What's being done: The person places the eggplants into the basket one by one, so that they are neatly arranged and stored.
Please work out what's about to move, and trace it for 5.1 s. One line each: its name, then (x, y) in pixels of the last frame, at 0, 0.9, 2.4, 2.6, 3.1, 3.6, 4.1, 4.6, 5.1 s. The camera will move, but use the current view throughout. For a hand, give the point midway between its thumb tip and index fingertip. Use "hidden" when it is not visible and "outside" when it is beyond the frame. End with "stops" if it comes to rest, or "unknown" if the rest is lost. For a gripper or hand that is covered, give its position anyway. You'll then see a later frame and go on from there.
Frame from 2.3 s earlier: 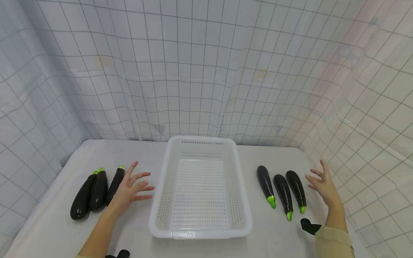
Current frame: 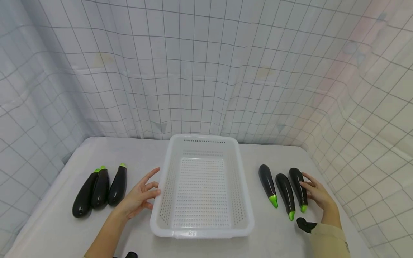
dark eggplant with green stem: (299, 188) (291, 158) (216, 142) (213, 146) (210, 151) (208, 156) (206, 158) stops
right hand: (294, 177) (287, 148) (206, 142) (202, 146) (197, 151) (196, 156) (195, 160) stops

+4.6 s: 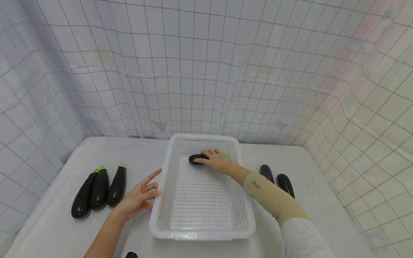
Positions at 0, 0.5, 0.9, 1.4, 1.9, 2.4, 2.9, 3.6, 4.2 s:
right hand: (196, 161) (197, 161) (196, 158) (206, 148) (233, 146) (270, 153) (289, 166) (284, 177) (281, 180)

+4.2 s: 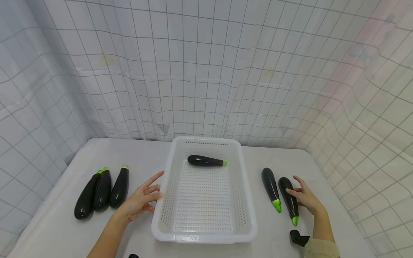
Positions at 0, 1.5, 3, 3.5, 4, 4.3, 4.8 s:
dark eggplant with green stem: (289, 199) (264, 143) (201, 162) (204, 168) stops
right hand: (283, 183) (257, 129) (183, 160) (185, 167) (185, 169) (185, 168) (187, 165)

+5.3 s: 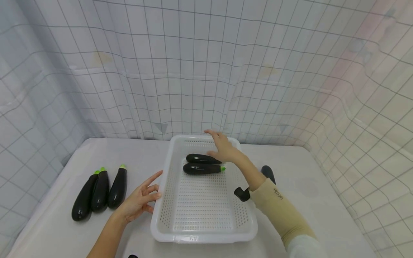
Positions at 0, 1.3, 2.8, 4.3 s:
dark eggplant with green stem: (270, 185) (270, 185) (270, 186) (268, 164)
right hand: (199, 141) (275, 153) (264, 171) (264, 150)

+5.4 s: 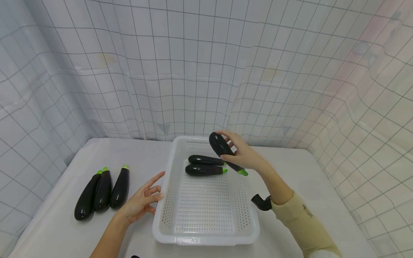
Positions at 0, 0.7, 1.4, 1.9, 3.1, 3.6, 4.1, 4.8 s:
dark eggplant with green stem: (226, 153) (203, 171) (202, 180) stops
right hand: (212, 145) (184, 170) (182, 183) (185, 182) (185, 179) (191, 162) (219, 143) (256, 154)

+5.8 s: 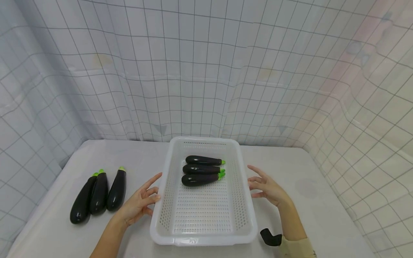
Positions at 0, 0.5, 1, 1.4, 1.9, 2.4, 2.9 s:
left hand: (154, 185) (154, 185) (154, 184) (128, 175) (68, 180) (41, 190) (45, 196)

